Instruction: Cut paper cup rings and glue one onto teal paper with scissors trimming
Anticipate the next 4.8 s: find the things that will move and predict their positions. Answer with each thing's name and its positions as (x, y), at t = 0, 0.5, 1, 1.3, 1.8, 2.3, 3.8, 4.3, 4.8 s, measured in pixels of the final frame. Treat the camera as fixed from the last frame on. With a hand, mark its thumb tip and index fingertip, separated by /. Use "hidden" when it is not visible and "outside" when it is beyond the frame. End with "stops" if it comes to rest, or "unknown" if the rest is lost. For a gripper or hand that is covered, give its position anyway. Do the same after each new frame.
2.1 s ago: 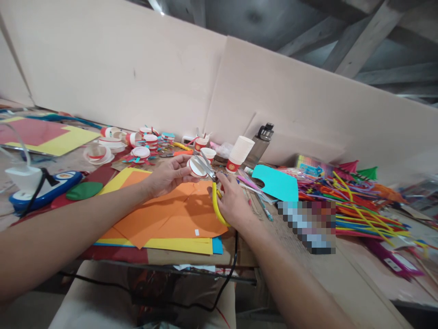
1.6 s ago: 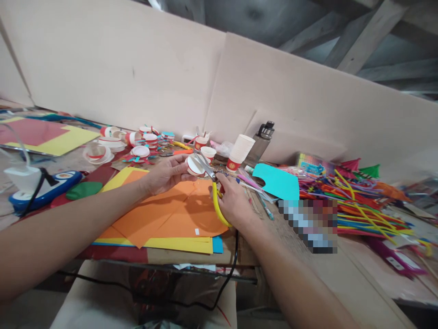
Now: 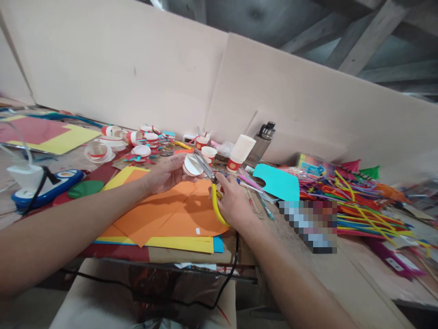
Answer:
left hand: (188, 156)/(200, 159) (187, 156)/(200, 163) (187, 154)/(197, 163) (189, 158)/(196, 170) (186, 154)/(195, 170) (190, 161)/(200, 165) (190, 162)/(199, 170) stops

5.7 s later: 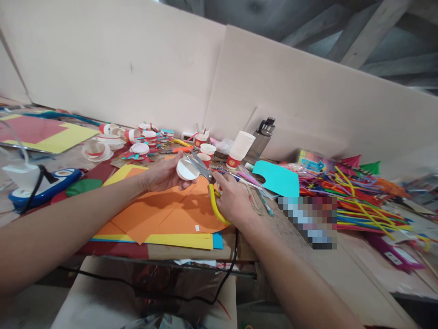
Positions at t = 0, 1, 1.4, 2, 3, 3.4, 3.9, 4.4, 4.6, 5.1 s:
yellow-handled scissors: (211, 181) (223, 175) (221, 176) (219, 177) (217, 178) (216, 178) (216, 181) (215, 187) (215, 189) (216, 192)
white paper cup base: (188, 169) (194, 168) (194, 166) (192, 159) (188, 158) (186, 159) (165, 167) (165, 171) stops
left hand: (185, 152)/(195, 171) (193, 179)/(199, 161) (193, 171)/(199, 158) (187, 154)/(198, 151) (183, 147)/(196, 161) (191, 170)/(193, 153) (168, 175)/(173, 161) (174, 158)/(172, 160) (182, 159)/(182, 160) (200, 164)/(200, 163)
right hand: (218, 190)/(211, 174) (217, 177)/(217, 177) (213, 179)/(214, 174) (211, 181)/(213, 171) (211, 182)/(212, 174) (211, 183)/(212, 174) (218, 188)/(217, 177) (218, 192)/(216, 186) (219, 194)/(217, 189) (223, 198)/(221, 195)

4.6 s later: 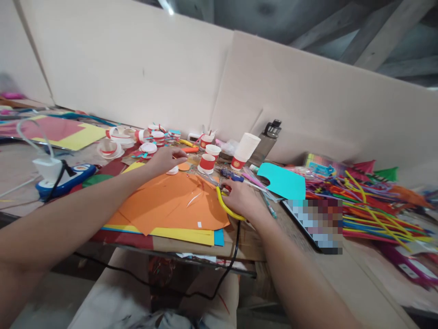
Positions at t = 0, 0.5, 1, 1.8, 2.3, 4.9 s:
yellow-handled scissors: (218, 188) (220, 192) (235, 170) (237, 167) (224, 177) (218, 180)
red and white bottomless paper cup: (207, 164) (208, 163) (202, 141) (219, 166) (194, 141) (203, 139)
left hand: (187, 159)/(187, 159) (205, 164)/(205, 163) (196, 143)/(192, 147) (215, 173)/(207, 176) (192, 144)/(186, 149) (200, 151)/(197, 157)
right hand: (223, 194)/(220, 189) (226, 197)/(224, 195) (228, 176)/(228, 172) (226, 170)/(230, 162) (217, 180)/(218, 179) (214, 182)/(212, 191)

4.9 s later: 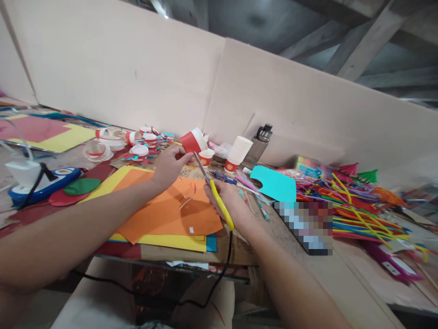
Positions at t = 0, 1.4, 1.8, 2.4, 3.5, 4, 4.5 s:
red and white bottomless paper cup: (194, 142) (194, 139) (190, 140) (195, 143) (196, 144) (201, 149) (200, 150)

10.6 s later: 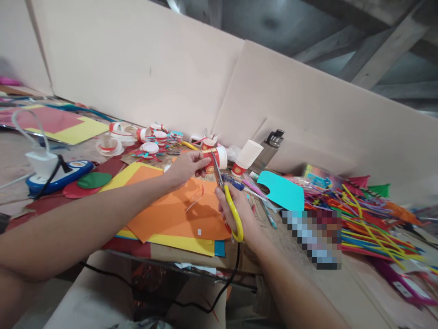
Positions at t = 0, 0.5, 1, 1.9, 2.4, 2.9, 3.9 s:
yellow-handled scissors: (224, 186) (220, 185) (219, 187) (220, 185) (226, 186) (227, 192) (214, 194)
red and white bottomless paper cup: (216, 158) (215, 157) (214, 156) (215, 157) (208, 169) (208, 169) (210, 155)
thin red and white paper cup ring: hidden hidden hidden hidden (198, 164) (196, 151) (202, 140)
left hand: (214, 160)/(205, 167) (211, 153)/(203, 161) (209, 149)/(203, 158) (212, 152)/(204, 161) (202, 156)/(197, 160) (194, 144)/(190, 149) (199, 145)/(197, 154)
right hand: (216, 189)/(220, 199) (212, 190)/(217, 199) (215, 190)/(218, 201) (215, 189)/(218, 198) (219, 192)/(220, 199) (231, 204)/(232, 200) (197, 159)/(197, 165)

